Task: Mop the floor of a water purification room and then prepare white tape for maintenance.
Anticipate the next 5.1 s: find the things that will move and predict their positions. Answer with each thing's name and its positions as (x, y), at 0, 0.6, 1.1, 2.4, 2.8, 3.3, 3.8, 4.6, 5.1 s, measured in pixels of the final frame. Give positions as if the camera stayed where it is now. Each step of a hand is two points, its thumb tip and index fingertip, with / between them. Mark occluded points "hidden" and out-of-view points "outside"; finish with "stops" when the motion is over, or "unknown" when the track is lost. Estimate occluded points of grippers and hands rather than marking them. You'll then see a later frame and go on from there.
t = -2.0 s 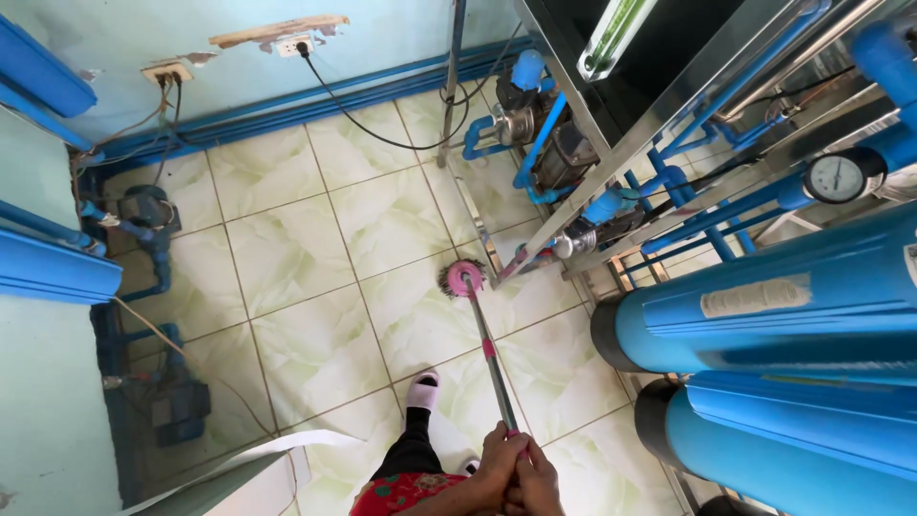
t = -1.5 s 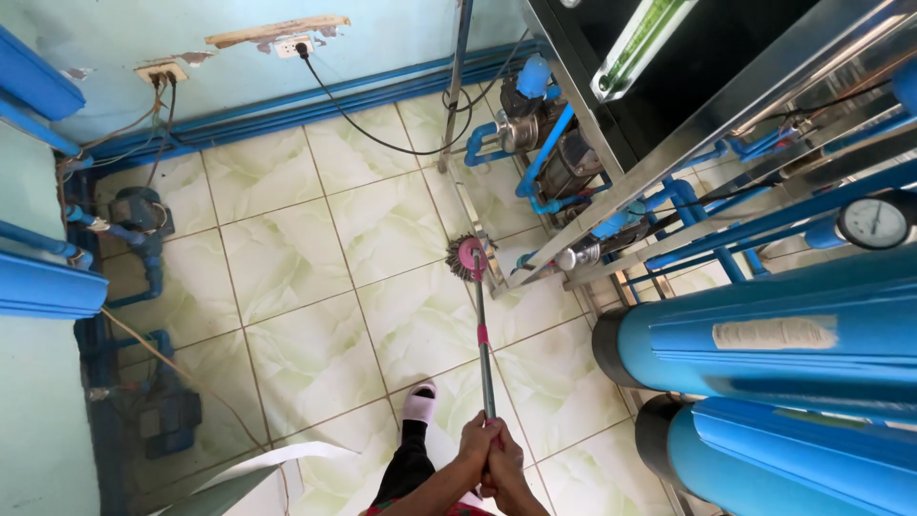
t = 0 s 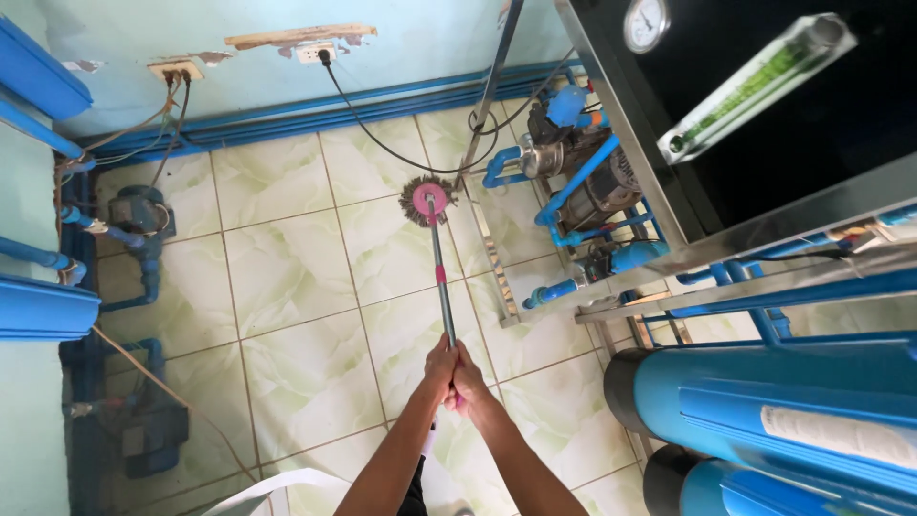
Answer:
pink spin mop: (440, 274) (464, 392) (476, 444) (502, 504) (548, 436) (535, 487) (557, 455) (574, 478) outside
left hand: (453, 346)/(445, 332) (476, 468)/(466, 445) outside/(477, 497) outside (523, 515)/(519, 494) outside outside/(509, 511) outside outside
right hand: (456, 354)/(454, 338) (471, 485)/(475, 459) outside outside (512, 483)/(505, 492) outside (503, 500)/(493, 510) outside/(528, 515) outside

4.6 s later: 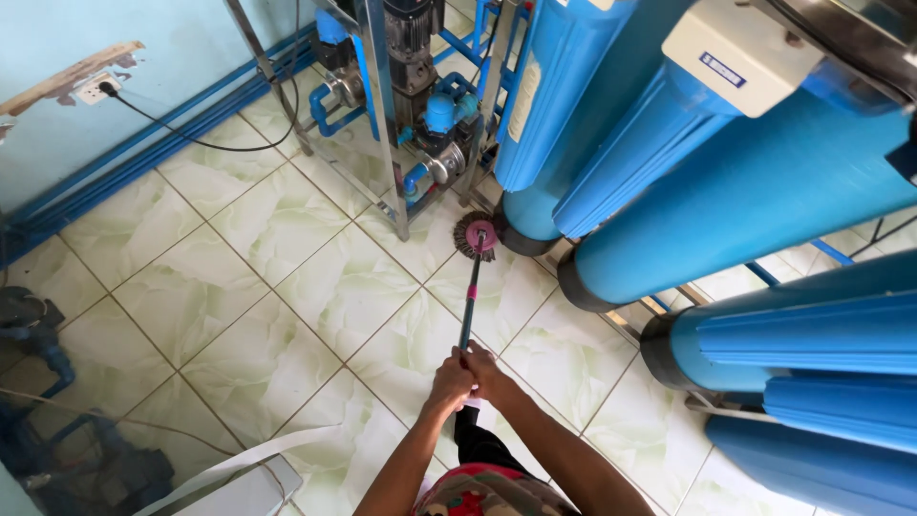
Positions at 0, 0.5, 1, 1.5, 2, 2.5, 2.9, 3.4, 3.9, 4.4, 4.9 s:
pink spin mop: (471, 291) (453, 343) (495, 312) (436, 335) (390, 360) (469, 292) (454, 287) (395, 374) (363, 369) (409, 445) (323, 416)
left hand: (473, 372)/(460, 350) (412, 415)/(418, 390) (476, 388)/(478, 377) (421, 425)/(409, 418) (403, 451)/(381, 434) (471, 365)/(463, 354) (474, 354)/(456, 346) (416, 479)/(393, 463) (416, 428)/(404, 411) (489, 497)/(487, 452) (391, 459)/(376, 416)
right hand: (458, 348)/(458, 344) (417, 392)/(414, 408) (476, 369)/(468, 376) (404, 411)/(409, 416) (391, 435)/(393, 435) (455, 349)/(467, 330) (456, 349)/(469, 325) (390, 468)/(404, 422) (419, 400)/(419, 401) (491, 472)/(486, 464) (382, 437)/(375, 435)

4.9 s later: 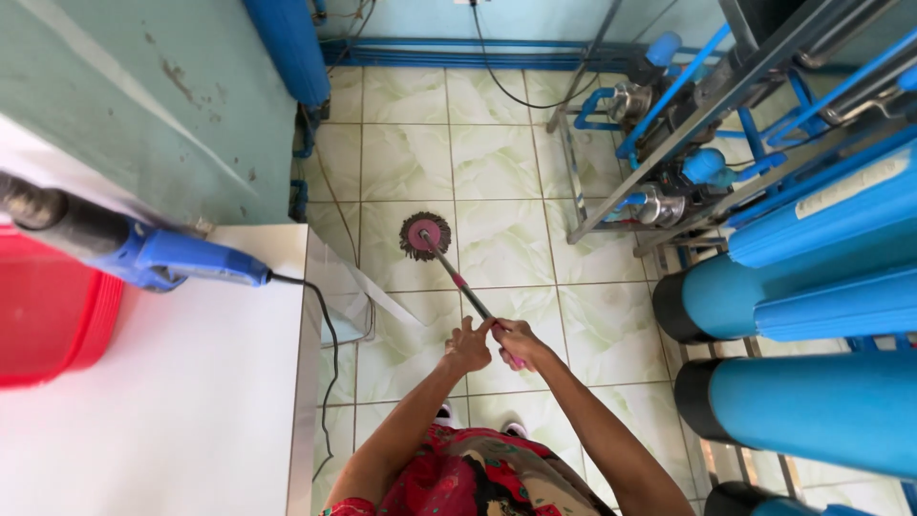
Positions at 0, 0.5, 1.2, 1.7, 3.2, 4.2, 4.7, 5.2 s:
pink spin mop: (460, 282) (457, 336) (384, 282) (407, 311) (354, 367) (327, 343) (280, 327) (310, 336)
long white tape strip: (351, 269) (351, 269) (351, 269) (351, 269) (351, 269) (351, 269) (351, 269) (44, 72)
left hand: (482, 353)/(490, 316) (529, 412)/(511, 370) (416, 328)/(407, 296) (429, 345)/(420, 330) (212, 341)/(182, 337) (179, 318)/(135, 318) (141, 283)/(65, 284) (146, 240)/(95, 213)
right hand: (494, 328)/(485, 325) (522, 400)/(516, 388) (407, 310)/(406, 306) (416, 346)/(418, 340) (275, 359)/(269, 343) (301, 309)/(288, 306) (177, 216)/(168, 188) (185, 170)/(192, 172)

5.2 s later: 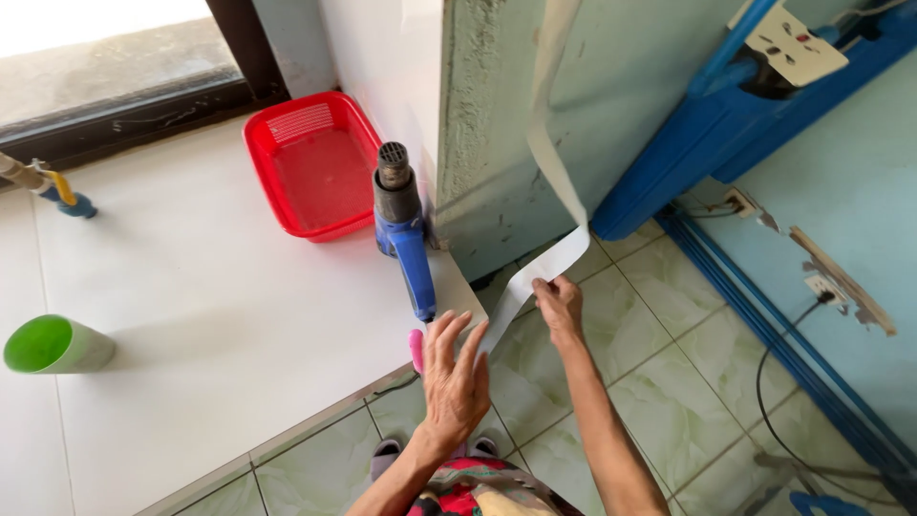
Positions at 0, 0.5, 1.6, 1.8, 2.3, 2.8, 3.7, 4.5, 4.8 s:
long white tape strip: (573, 236) hidden hidden outside outside outside hidden hidden outside
left hand: (475, 358)/(480, 326) (545, 345)/(550, 360) (580, 444)/(587, 443) (540, 469)/(549, 466) (528, 515)/outside outside outside/(529, 507) outside outside
right hand: (536, 280)/(536, 283) (559, 312)/(548, 287) (611, 356)/(610, 344) (634, 333)/(636, 323) (539, 449)/(537, 432) outside outside outside (530, 495)/(527, 485)

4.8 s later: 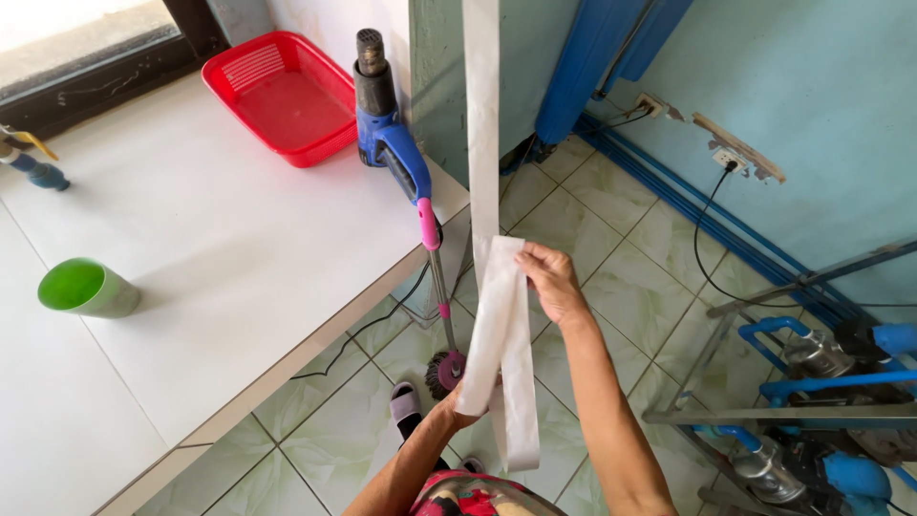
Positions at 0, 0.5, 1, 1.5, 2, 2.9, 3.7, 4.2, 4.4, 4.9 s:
long white tape strip: (497, 294) (489, 329) (492, 350) (551, 289) (565, 290) (535, 278) (506, 314) (510, 315) (515, 319) (534, 320)
left hand: (497, 382)/(504, 367) (481, 341)/(505, 344) (481, 323)/(490, 320) (547, 359)/(544, 296) (577, 347)/(560, 278) (542, 328)/(555, 334) (514, 348)/(535, 349) (518, 347)/(528, 345) (517, 353)/(525, 351) (523, 390)/(538, 391)
right hand: (517, 257)/(512, 254) (517, 280)/(513, 277) (597, 280)/(581, 285) (586, 282)/(577, 277) (612, 277)/(607, 268) (558, 275)/(557, 265) (523, 354)/(518, 357) (520, 378)/(518, 379) (540, 342)/(534, 353) (545, 311)/(521, 314)

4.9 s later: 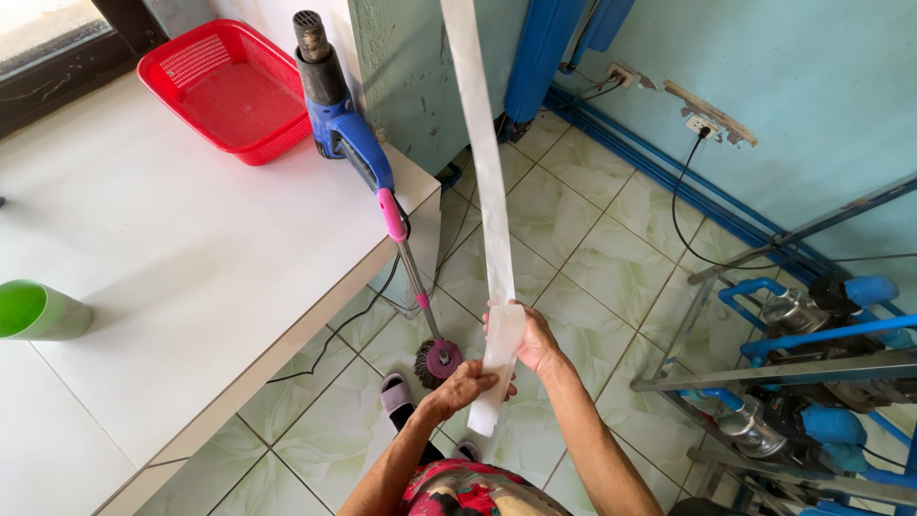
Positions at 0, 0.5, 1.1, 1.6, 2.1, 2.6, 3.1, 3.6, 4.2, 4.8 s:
long white tape strip: (502, 308) (505, 308) (514, 306) (510, 308) (476, 293) (474, 294) (473, 286) (469, 273) (479, 258) (475, 235)
left hand: (495, 380)/(511, 378) (493, 381)/(508, 378) (509, 388)/(520, 387) (509, 386)/(523, 386) (473, 309)/(475, 293) (476, 287)/(478, 274) (455, 285)/(470, 266) (479, 284)/(439, 243) (468, 299)/(426, 234) (448, 343)/(428, 267)
right hand: (511, 299)/(489, 303) (516, 309)/(509, 318) (535, 308)/(516, 310) (519, 316)/(510, 319) (517, 336)/(511, 347) (508, 358)/(500, 361) (503, 367)/(498, 374) (501, 384)/(493, 367) (480, 269)/(467, 264) (474, 239)/(471, 230)

